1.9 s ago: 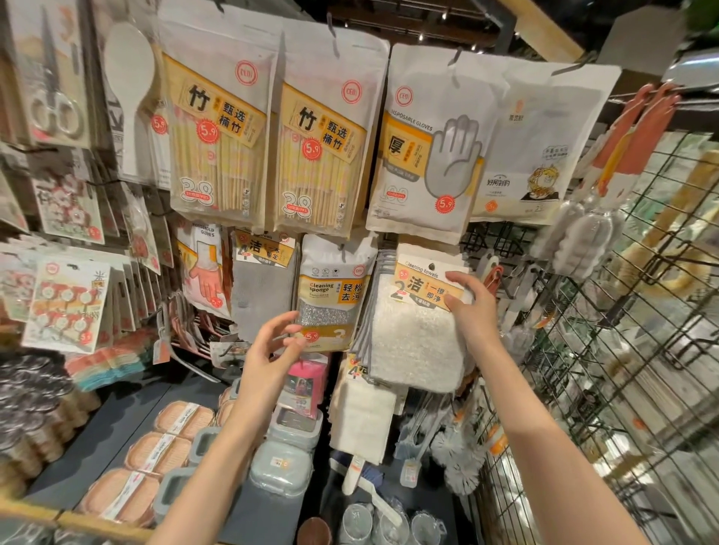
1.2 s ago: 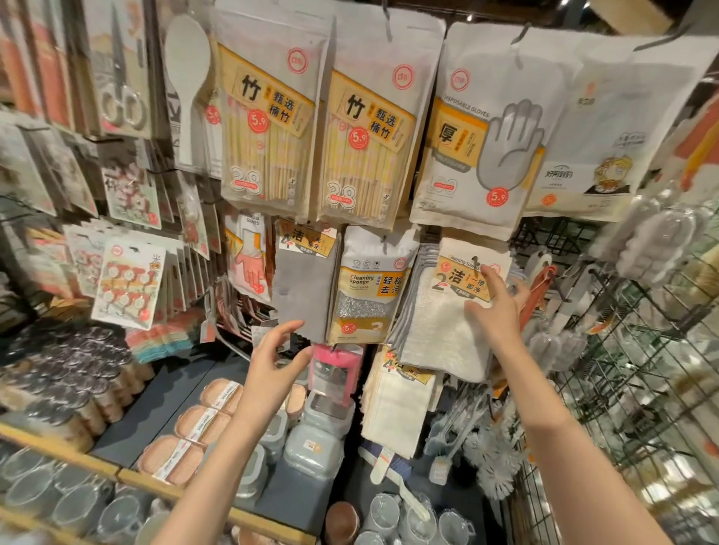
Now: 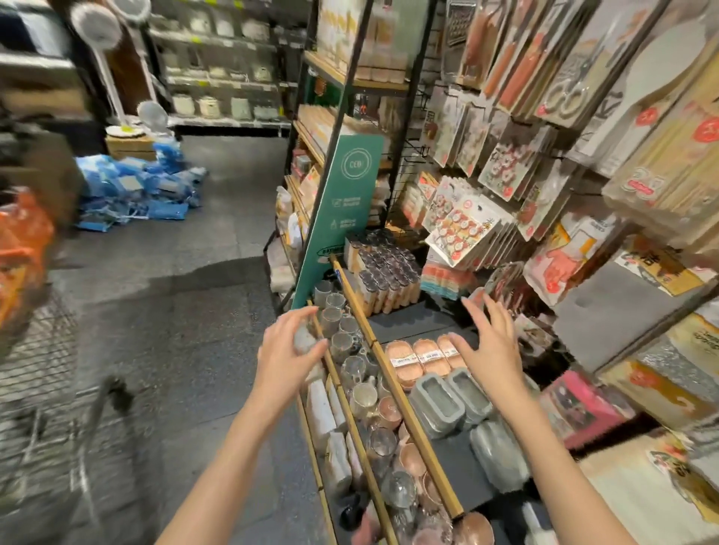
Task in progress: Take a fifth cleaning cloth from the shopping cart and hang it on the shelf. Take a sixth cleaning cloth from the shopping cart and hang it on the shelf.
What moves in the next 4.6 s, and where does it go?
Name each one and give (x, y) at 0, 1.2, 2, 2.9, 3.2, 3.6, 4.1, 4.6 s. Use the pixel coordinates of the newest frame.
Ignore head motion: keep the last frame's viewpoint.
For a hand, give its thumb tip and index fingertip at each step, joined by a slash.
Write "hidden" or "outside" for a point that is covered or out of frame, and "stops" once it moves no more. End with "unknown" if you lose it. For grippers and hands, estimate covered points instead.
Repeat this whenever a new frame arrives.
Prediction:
left hand: (327, 336)/(320, 305) outside outside outside outside outside outside outside
right hand: (450, 331)/(463, 298) (21, 242)/(15, 216) outside outside outside outside outside outside

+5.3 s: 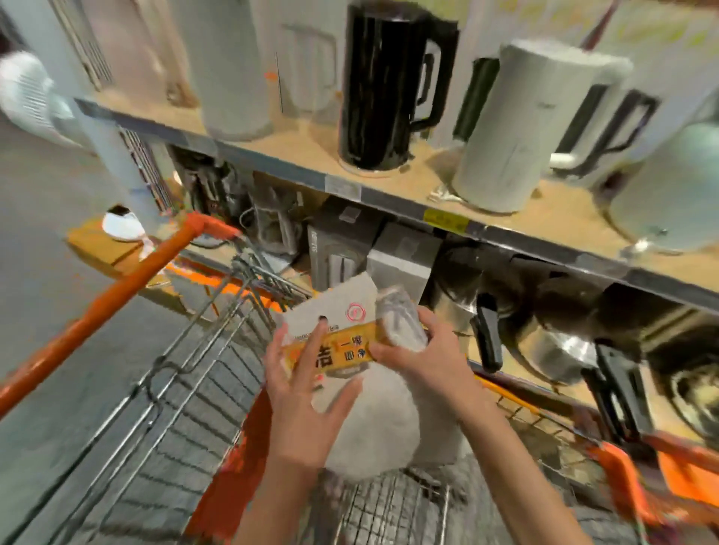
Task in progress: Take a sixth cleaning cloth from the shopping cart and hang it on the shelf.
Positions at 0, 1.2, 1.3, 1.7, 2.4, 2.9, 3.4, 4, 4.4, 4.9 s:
stack of white cleaning cloths: (371, 388) outside hidden hidden hidden hidden hidden hidden hidden hidden

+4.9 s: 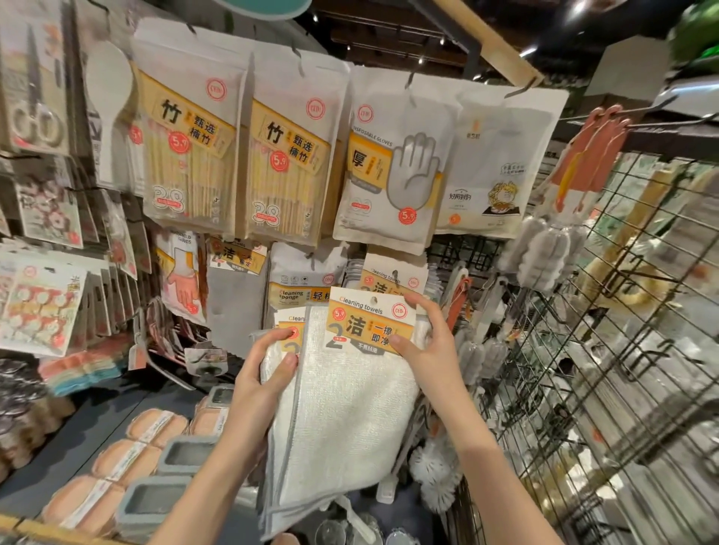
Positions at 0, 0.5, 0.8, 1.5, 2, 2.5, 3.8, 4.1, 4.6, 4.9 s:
stack of white cleaning cloths: (294, 421) (292, 395) (294, 393) (306, 390) (316, 401) (318, 421) (291, 407) (298, 397) (297, 393) (301, 386)
white cleaning cloth with yellow label: (354, 391) (379, 347) (388, 334) (393, 316) (393, 305) (393, 305) (393, 305) (393, 305) hidden hidden
white cleaning cloth with yellow label: hidden hidden hidden hidden hidden (324, 427) (368, 368) (375, 346) (380, 327) (385, 319)
left hand: (297, 353)/(297, 332) (277, 339)/(276, 318) (262, 342)/(263, 321) (278, 339)/(273, 318) (288, 346)/(283, 326) (289, 364)/(260, 319) (281, 348)/(267, 317) (282, 343)/(270, 314) (269, 344)/(255, 315) (268, 341)/(255, 312)
right hand: (391, 339)/(400, 298) (410, 308)/(412, 281) (409, 303)/(407, 281) (395, 311)/(405, 283) (364, 305)/(364, 285) (336, 352)/(358, 325) (392, 316)/(418, 277) (404, 307)/(411, 280) (405, 300)/(407, 278) (406, 298)/(406, 276)

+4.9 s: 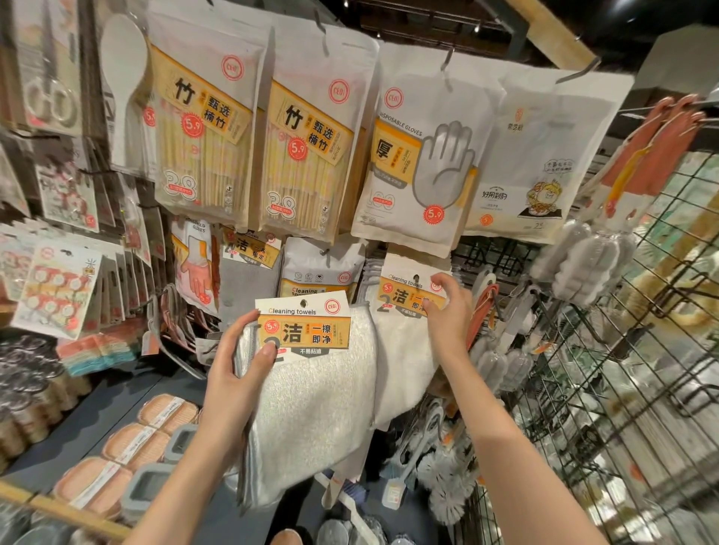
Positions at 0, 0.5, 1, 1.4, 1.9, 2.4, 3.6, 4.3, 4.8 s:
stack of white cleaning cloths: (308, 396) (315, 406) (328, 421) (326, 432) (324, 440) (305, 445) (289, 402) (301, 396) (307, 406)
white cleaning cloth with yellow label: hidden hidden hidden (305, 507) (307, 531) (340, 473) (392, 342) (401, 331) (409, 331)
left hand: (275, 345)/(262, 312) (285, 348)/(263, 314) (292, 360)/(278, 323) (289, 370)/(275, 332) (294, 375)/(277, 338) (282, 367)/(277, 336) (258, 349)/(252, 318) (261, 347)/(255, 316) (265, 352)/(259, 320)
right hand: (427, 303)/(428, 279) (423, 297)/(429, 284) (355, 325)/(364, 303) (342, 354)/(361, 317) (358, 355)/(375, 340) (382, 335)/(397, 328) (432, 299)/(447, 290) (424, 297)/(431, 286) (413, 298)/(426, 285)

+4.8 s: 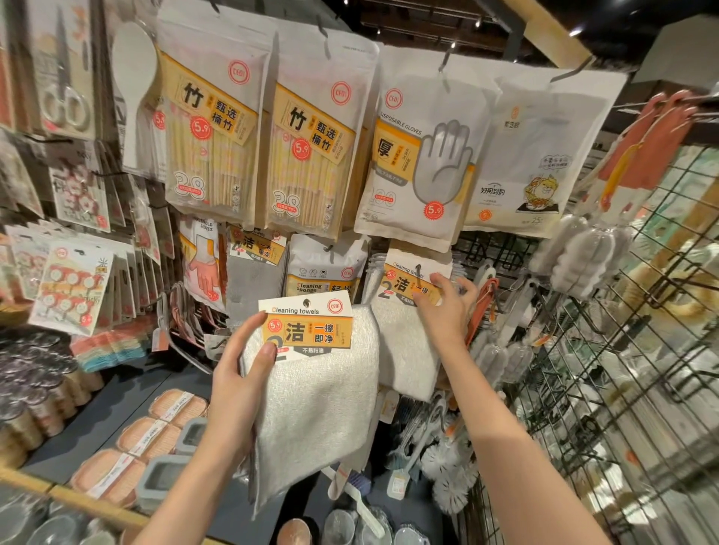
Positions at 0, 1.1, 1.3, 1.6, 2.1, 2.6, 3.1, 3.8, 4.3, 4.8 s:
stack of white cleaning cloths: (315, 393) (331, 417) (335, 418) (322, 412) (298, 391) (298, 372) (304, 377) (306, 372) (313, 373) (326, 377)
white cleaning cloth with yellow label: (410, 320) (436, 310) (436, 310) (436, 310) (436, 310) (436, 310) hidden hidden hidden hidden
white cleaning cloth with yellow label: hidden (338, 443) (347, 442) (351, 420) (357, 381) (373, 356) (400, 340) (404, 327) (412, 314) (416, 314)
left hand: (274, 343)/(268, 312) (302, 360)/(273, 319) (302, 359)/(282, 329) (276, 342)/(278, 319) (284, 335)/(279, 310) (284, 326)/(282, 303) (273, 328)/(265, 302) (265, 328)/(258, 303) (270, 327)/(263, 302) (280, 328)/(274, 301)
right hand: (414, 292)/(427, 279) (348, 353)/(378, 325) (356, 349)/(386, 322) (363, 339)/(389, 313) (381, 317)/(407, 297) (404, 301)/(432, 279) (434, 296)/(441, 282) (427, 293)/(429, 280) (434, 287)/(430, 271) (417, 283)/(422, 277)

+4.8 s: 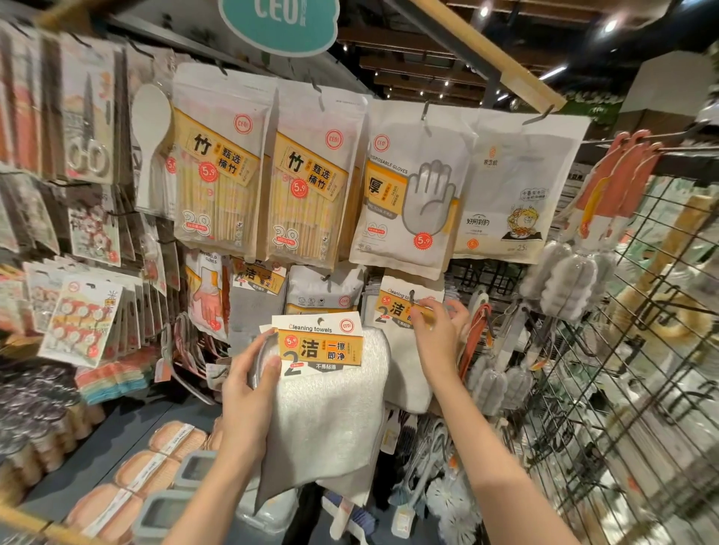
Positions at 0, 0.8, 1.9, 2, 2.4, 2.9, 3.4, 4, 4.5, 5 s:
stack of white cleaning cloths: (321, 402) (328, 423) (287, 414) (287, 411) (292, 399) (299, 392) (300, 388) (307, 397) (316, 412) (312, 423)
white cleaning cloth with yellow label: (404, 339) (414, 305) (414, 305) (414, 305) hidden hidden hidden hidden hidden hidden
white cleaning cloth with yellow label: hidden (336, 444) (378, 400) (382, 393) (392, 370) (404, 344) (404, 340) (404, 344) (414, 337) (414, 337)
left hand: (277, 355)/(272, 330) (295, 371)/(275, 332) (267, 361)/(272, 335) (264, 358)/(271, 335) (256, 354)/(269, 335) (253, 352)/(264, 331) (257, 349)/(269, 331) (266, 356)/(275, 343) (272, 367)/(280, 354) (271, 368)/(246, 334)
right hand: (410, 310)/(414, 304) (356, 360)/(379, 336) (415, 341)/(436, 316) (421, 339)/(442, 311) (430, 327)/(441, 308) (429, 321)/(429, 305) (413, 320)/(425, 299) (411, 320)/(425, 301) (391, 321)/(391, 305) (333, 380)/(364, 339)

